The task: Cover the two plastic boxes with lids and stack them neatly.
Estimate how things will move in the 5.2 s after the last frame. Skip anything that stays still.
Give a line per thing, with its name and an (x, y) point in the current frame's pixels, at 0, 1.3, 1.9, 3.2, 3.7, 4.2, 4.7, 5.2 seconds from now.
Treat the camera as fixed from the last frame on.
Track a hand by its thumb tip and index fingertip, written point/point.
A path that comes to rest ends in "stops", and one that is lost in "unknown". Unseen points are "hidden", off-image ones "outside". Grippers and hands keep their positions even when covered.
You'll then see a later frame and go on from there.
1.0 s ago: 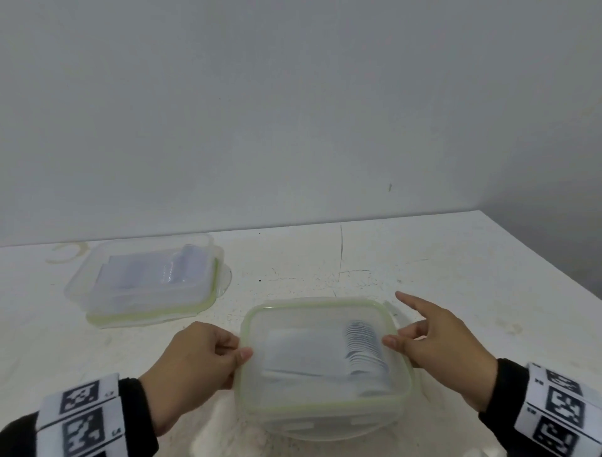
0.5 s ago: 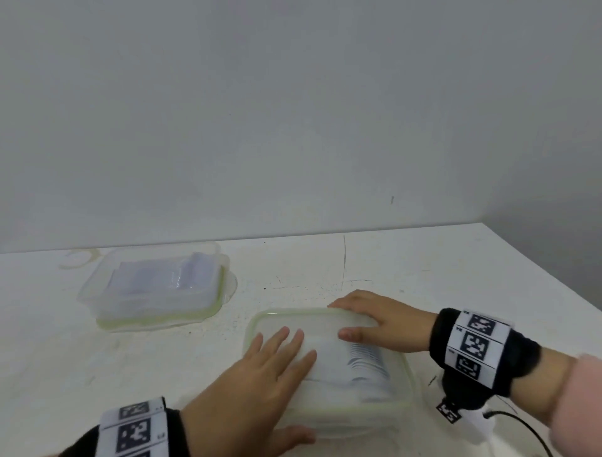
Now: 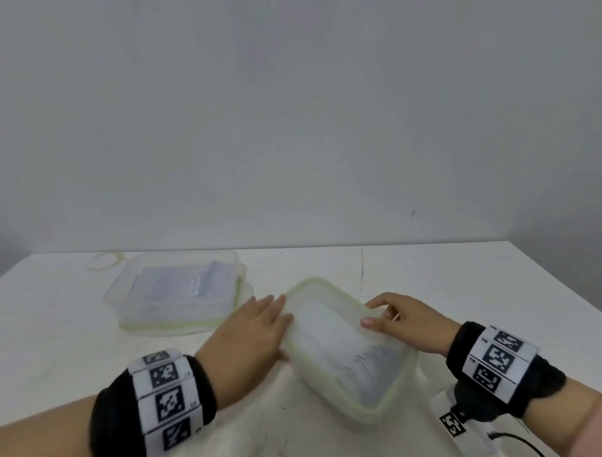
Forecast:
clear plastic box with white forks: (344, 358) (343, 266) stops
clear lid with green rim: (346, 342) (340, 253) stops
clear plastic box with wrapped white cutlery: (177, 287) (177, 287) (172, 302) (177, 390) stops
clear lid with green rim: (185, 307) (185, 307) hidden (171, 299) (139, 294) (117, 390) (131, 383) (130, 385)
left hand: (275, 389)/(276, 332) (229, 231)/(230, 229) (94, 305)/(98, 308) (120, 299)/(116, 304) (56, 318)/(75, 307) (75, 368)/(71, 350) (79, 355)/(72, 364) (80, 357)/(67, 385)
right hand: (360, 319)/(364, 309) (286, 252)/(287, 261) (231, 292)/(231, 307) (242, 290)/(245, 302) (238, 301)/(228, 288) (216, 371)/(209, 356) (218, 368)/(237, 340) (202, 375)/(228, 316)

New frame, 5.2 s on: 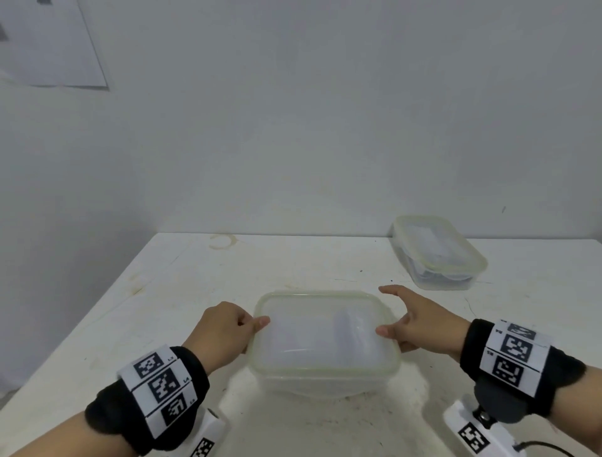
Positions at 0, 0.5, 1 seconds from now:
clear plastic box with wrapped white cutlery: (325, 352) (325, 352) (332, 317)
clear lid with green rim: (325, 333) (328, 332) (330, 302)
left hand: (268, 311)/(252, 334) (315, 382)/(275, 301) (281, 302)/(253, 315)
right hand: (374, 331)/(376, 287) (334, 304)/(324, 293) (348, 295)/(352, 311)

